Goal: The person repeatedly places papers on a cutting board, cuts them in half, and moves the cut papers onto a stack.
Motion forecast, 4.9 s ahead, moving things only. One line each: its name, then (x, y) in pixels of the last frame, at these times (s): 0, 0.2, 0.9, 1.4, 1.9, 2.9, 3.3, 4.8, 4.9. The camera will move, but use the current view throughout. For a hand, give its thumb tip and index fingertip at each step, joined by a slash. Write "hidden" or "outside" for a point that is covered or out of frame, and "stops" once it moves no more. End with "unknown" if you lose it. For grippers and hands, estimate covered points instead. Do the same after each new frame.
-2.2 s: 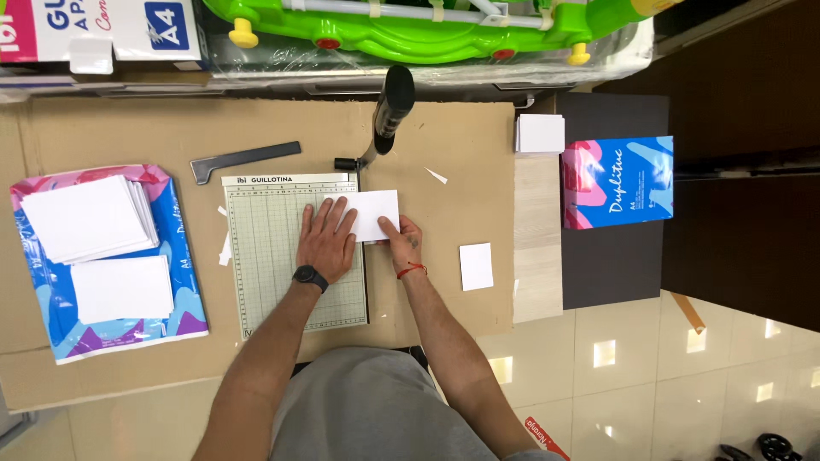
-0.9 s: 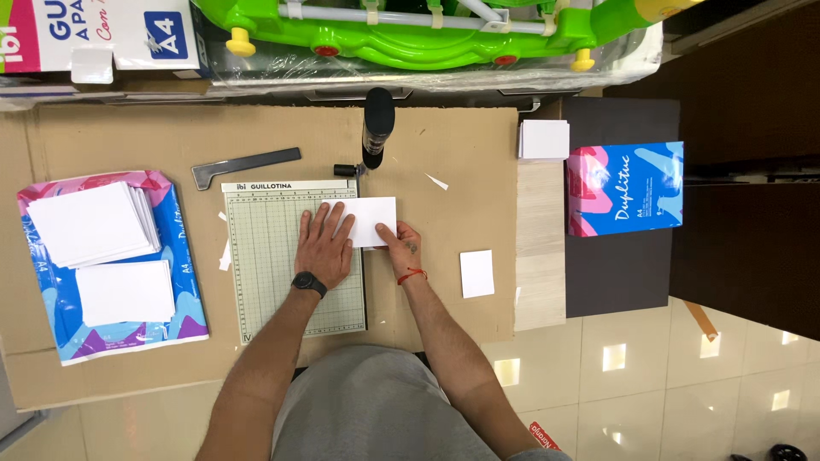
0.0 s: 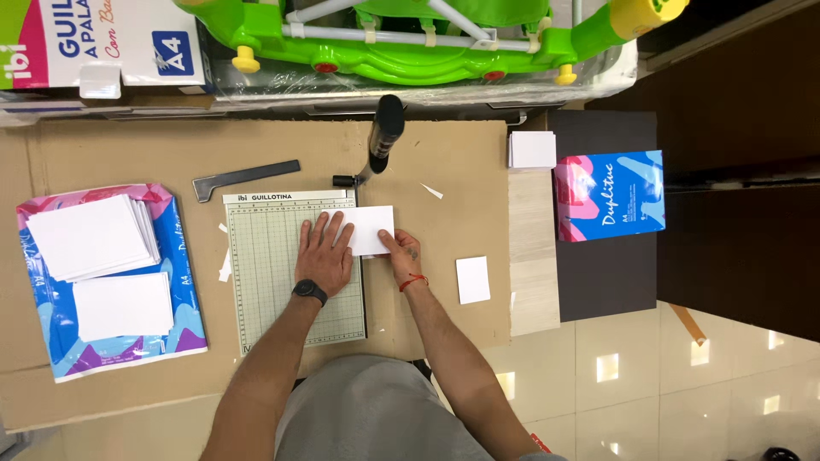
black guillotine blade lever: (382, 142) (382, 142) (334, 217) (367, 287) (366, 219) (385, 157) stops
white paper sheets: (357, 230) (357, 232) (358, 232) (349, 241) (350, 236) (383, 224) (376, 238) stops
left hand: (351, 247)/(353, 225) (350, 248)/(353, 224) (350, 247)/(352, 221) (352, 255)/(354, 228) (352, 253)/(353, 226) (350, 248)/(352, 222) (351, 252)/(352, 225) (199, 391)/(202, 376) (197, 390)/(201, 376)
right hand: (377, 226)/(377, 232) (395, 229)/(393, 234) (353, 183)/(367, 178) (361, 378)/(374, 386) (382, 216)/(409, 196) (393, 229)/(391, 230) (401, 251)/(406, 257) (148, 323)/(130, 287) (142, 316)/(123, 288)

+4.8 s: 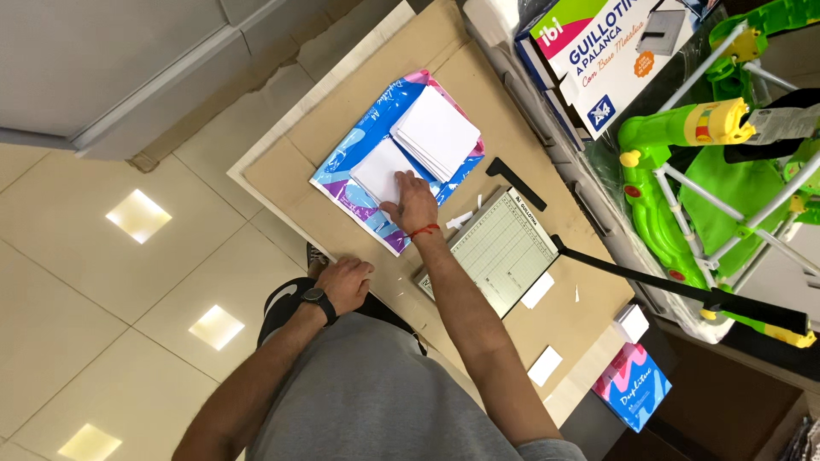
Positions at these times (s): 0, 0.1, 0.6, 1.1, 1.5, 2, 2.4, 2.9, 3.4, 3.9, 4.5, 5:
white paper sheets: (382, 173) (382, 173) (383, 171) (389, 179) (455, 248) (486, 297) (482, 296) (501, 324) (505, 328) stops
left hand: (368, 280)/(371, 271) (367, 279)/(370, 269) (361, 273)/(365, 264) (364, 271)/(368, 261) (428, 261)/(426, 247) (476, 280)/(477, 263) (486, 287)/(492, 287) (512, 351)/(512, 287) (519, 344)/(520, 287) (522, 343)/(522, 285) (520, 339)/(521, 284) (516, 337)/(512, 282)
right hand: (380, 204)/(396, 173) (387, 198)/(396, 170) (370, 195)/(388, 166) (401, 187)/(405, 180) (459, 256)/(463, 252) (495, 322)/(502, 326) (473, 341)/(488, 326) (516, 329)/(521, 313) (524, 330)/(526, 317) stops

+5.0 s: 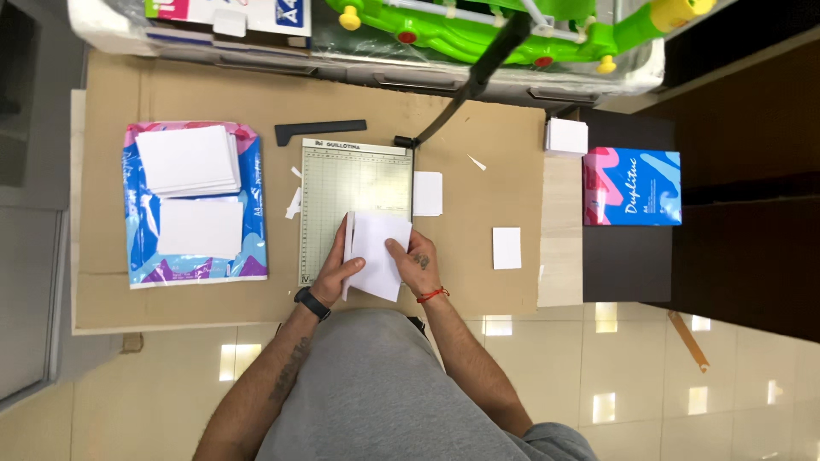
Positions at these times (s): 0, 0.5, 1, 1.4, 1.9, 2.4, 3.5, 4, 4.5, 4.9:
white paper sheets: (379, 255) (362, 255) (353, 259) (353, 258) (354, 258) (354, 258) (358, 260) (360, 261) (367, 261) (367, 257)
left hand: (369, 259)/(350, 212) (372, 274)/(341, 214) (363, 271)/(355, 219) (360, 272)/(362, 226) (365, 271)/(362, 220) (363, 272)/(365, 225) (364, 271)/(362, 224) (366, 268)/(357, 218) (376, 273)/(352, 218) (345, 277)/(311, 219)
right hand: (387, 238)/(387, 234) (367, 247)/(368, 251) (356, 254)/(360, 237) (357, 253)/(362, 235) (359, 253)/(364, 236) (358, 253)/(362, 236) (363, 254)/(366, 240) (364, 254)/(366, 243) (369, 254)/(369, 249) (378, 250)/(380, 250)

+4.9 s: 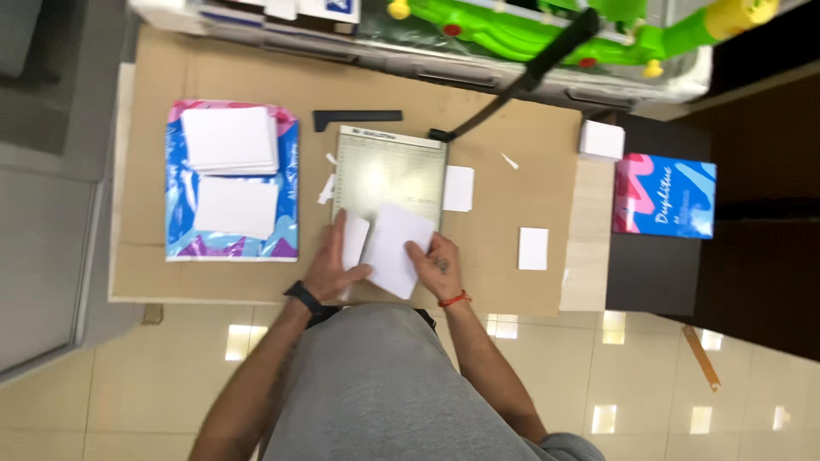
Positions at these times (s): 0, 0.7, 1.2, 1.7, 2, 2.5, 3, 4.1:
white paper sheets: (397, 250) (375, 264) (360, 245) (381, 239) (390, 234) (424, 216) (443, 176) (446, 177)
small bundle of white paper: (352, 243) (239, 208) (235, 214) stops
left hand: (375, 268)/(344, 209) (233, 244)/(269, 193) (351, 271)/(350, 257) (350, 235)/(367, 226) (371, 234)/(381, 228) (406, 225)/(395, 229) (426, 192)/(433, 172) (429, 196)/(432, 177)
right hand: (409, 244)/(411, 244) (392, 262)/(398, 261) (373, 244)/(381, 235) (410, 242)/(410, 234) (409, 236)/(410, 226) (438, 218)/(441, 222) (446, 179)/(448, 184) (447, 179)/(449, 184)

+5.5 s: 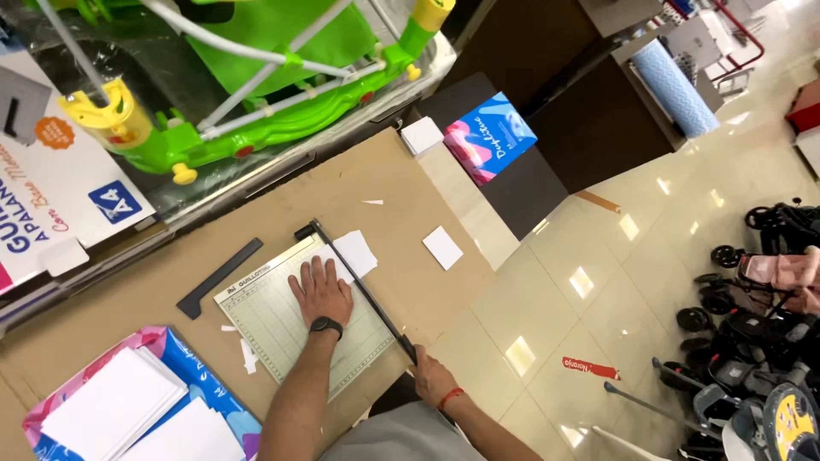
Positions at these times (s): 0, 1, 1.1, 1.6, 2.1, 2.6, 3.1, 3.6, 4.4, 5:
black guillotine blade lever: (368, 295) (332, 173) stops
white paper sheets: (333, 265) (334, 267) (333, 269) (348, 264) (353, 254) stops
left hand: (342, 280)/(331, 258) (338, 277)/(323, 251) (332, 283)/(318, 256) (343, 282)/(331, 254) (337, 285)/(326, 257) (353, 386)/(351, 369) outside outside outside outside
right hand: (410, 367)/(413, 356) (355, 174)/(364, 135) (366, 208)/(365, 200) (356, 265)/(358, 260) (385, 270)/(388, 268) (313, 342)/(311, 337) outside outside outside outside

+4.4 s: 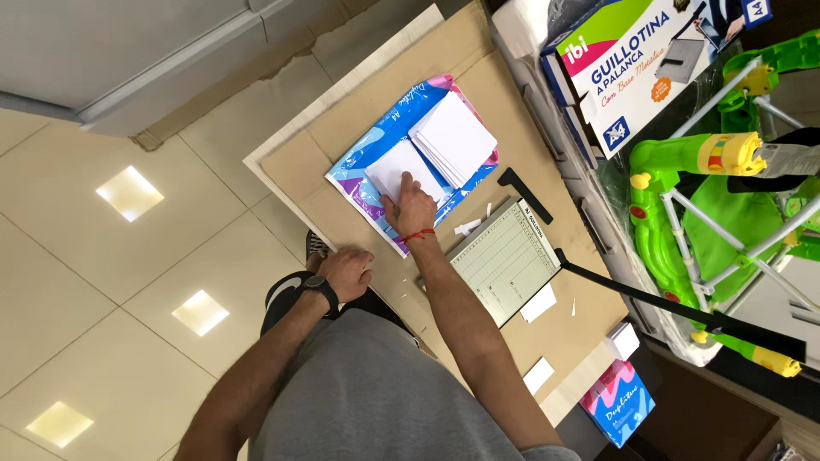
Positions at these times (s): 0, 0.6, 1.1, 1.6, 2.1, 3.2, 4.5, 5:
white paper sheets: (401, 177) (405, 177) (468, 235) (497, 314) (498, 306) (517, 318) (541, 304) (540, 304)
left hand: (370, 270)/(373, 258) (365, 270)/(367, 258) (428, 271)/(425, 241) (480, 294)/(489, 297) (489, 297)/(499, 296) (516, 310)/(510, 292) (528, 307)/(538, 297) (531, 309)/(539, 298)
right hand: (384, 199)/(403, 177) (384, 192)/(405, 175) (479, 244)/(486, 236) (500, 325)/(508, 324) (505, 319)/(509, 311) (518, 327)/(516, 327) (552, 308)/(547, 310) (566, 319)/(562, 318)

